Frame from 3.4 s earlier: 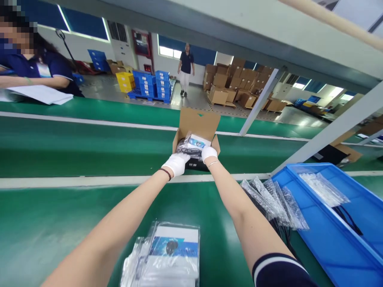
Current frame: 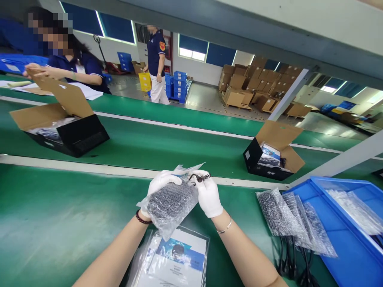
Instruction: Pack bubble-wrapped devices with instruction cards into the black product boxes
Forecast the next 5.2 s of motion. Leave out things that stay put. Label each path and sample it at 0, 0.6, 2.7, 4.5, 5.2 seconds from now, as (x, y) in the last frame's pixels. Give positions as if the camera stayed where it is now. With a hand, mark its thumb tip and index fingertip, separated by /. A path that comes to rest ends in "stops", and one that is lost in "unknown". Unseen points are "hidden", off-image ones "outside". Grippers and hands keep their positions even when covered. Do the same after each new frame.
bagged blue and white instruction card: (186, 171) (191, 174) hidden (178, 146) (178, 146)
bubble-wrapped device with black cables: (170, 206) (177, 186) (195, 149) (174, 155) (193, 157)
bagged blue and white instruction card: (179, 258) (179, 258) (179, 258) (179, 258) (194, 225)
right hand: (196, 176)/(193, 174) (182, 192)/(183, 181) (195, 157)/(191, 154) unknown

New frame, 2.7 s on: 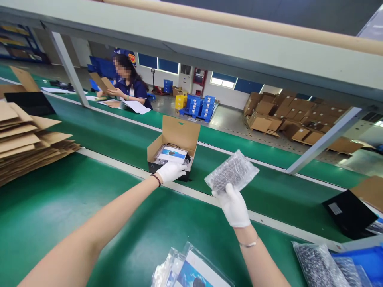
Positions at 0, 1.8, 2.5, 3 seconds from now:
bubble-wrapped device with black cables: (232, 174) (205, 174) (227, 181) (227, 181)
bagged blue and white instruction card: (200, 275) (200, 275) (221, 258) (219, 215)

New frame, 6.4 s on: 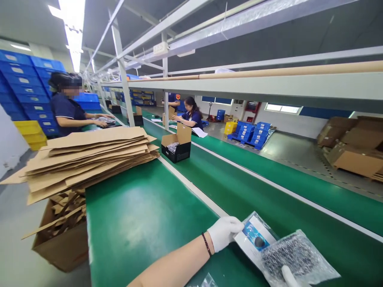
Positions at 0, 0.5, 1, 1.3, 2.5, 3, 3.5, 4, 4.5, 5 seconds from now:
bagged blue and white instruction card: (255, 238) (255, 237) (263, 232) (265, 237) (202, 162) (217, 173) (225, 176) (232, 179) stops
bubble-wrapped device with black cables: hidden (295, 261) (305, 263) (302, 263) (296, 264) (271, 217) (225, 165) (227, 188) (232, 192) (240, 192)
left hand: (247, 229)/(240, 230) (246, 224)/(242, 230) (245, 225)/(245, 221) (249, 231)/(250, 234) (200, 170)/(200, 166) (212, 190)/(213, 188) (207, 197)/(216, 183) (212, 207)/(216, 197) (229, 206)/(233, 201) (236, 214)/(240, 209)

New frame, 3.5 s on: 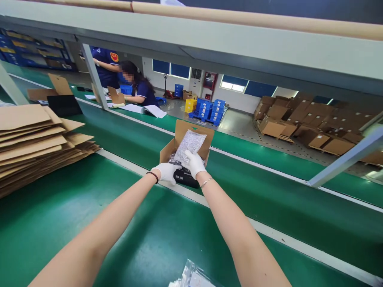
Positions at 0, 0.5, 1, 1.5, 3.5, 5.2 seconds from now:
bagged blue and white instruction card: (257, 188) outside stops
bubble-wrapped device with black cables: (190, 147) (193, 171) (202, 173) (210, 174) outside outside
bagged blue and white instruction card: hidden outside outside outside (225, 213) hidden
bubble-wrapped device with black cables: hidden hidden outside outside outside (196, 200)
left hand: (174, 184)/(182, 167) (182, 193)/(184, 181) (198, 187)/(201, 180) (205, 192)/(207, 186) (231, 216)/(228, 205) unknown
right hand: (184, 149)/(185, 147) (206, 178)/(206, 170) (205, 184)/(204, 170) (214, 179)/(217, 176) outside (273, 209)/(241, 198)

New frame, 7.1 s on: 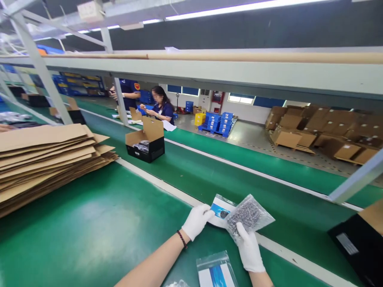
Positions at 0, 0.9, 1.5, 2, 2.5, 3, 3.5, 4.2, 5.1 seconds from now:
bagged blue and white instruction card: (222, 211) (225, 211) (222, 207) (151, 175) (175, 152) (186, 160) (191, 158) (286, 196) (286, 196)
bubble-wrapped device with black cables: (249, 217) (253, 217) (249, 217) (251, 217) (250, 219) (234, 186) (212, 152) (206, 174) (217, 182)
left hand: (213, 212)/(210, 218) (216, 217)/(205, 223) (210, 204)/(210, 197) (151, 179)/(149, 174) (178, 169)/(179, 166) (188, 179)/(187, 176) (192, 173)/(194, 176) (196, 172)/(208, 170) (205, 199)/(209, 193)
right hand: (239, 221)/(236, 214) (240, 220)/(240, 215) (242, 221)/(237, 213) (244, 221)/(240, 216) (242, 223)/(238, 218) (228, 191)/(225, 186) (206, 159)/(207, 154) (214, 184)/(213, 173) (229, 194)/(226, 185)

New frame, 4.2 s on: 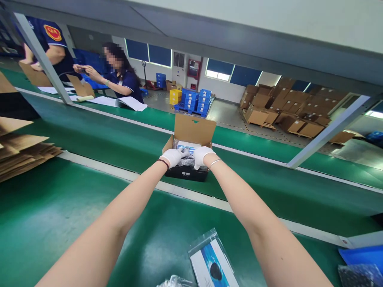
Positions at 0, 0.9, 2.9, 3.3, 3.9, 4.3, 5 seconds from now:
bubble-wrapped device with black cables: (187, 160) (200, 167) (248, 188) (243, 187) (251, 185) (268, 192) (268, 192)
bagged blue and white instruction card: (212, 263) (212, 263) (212, 263) (212, 263) (212, 263) (220, 277) (231, 216)
left hand: (176, 159)/(189, 155) (189, 186)/(192, 179) (236, 209)/(238, 200) (238, 206)/(235, 201) (227, 226)/(227, 216) (212, 263)/(201, 248) (219, 218)/(220, 210)
right hand: (197, 169)/(195, 158) (212, 177)/(209, 168) (269, 196)/(266, 191) (258, 200)/(254, 195) (266, 182)/(269, 177) outside/(227, 248) outside

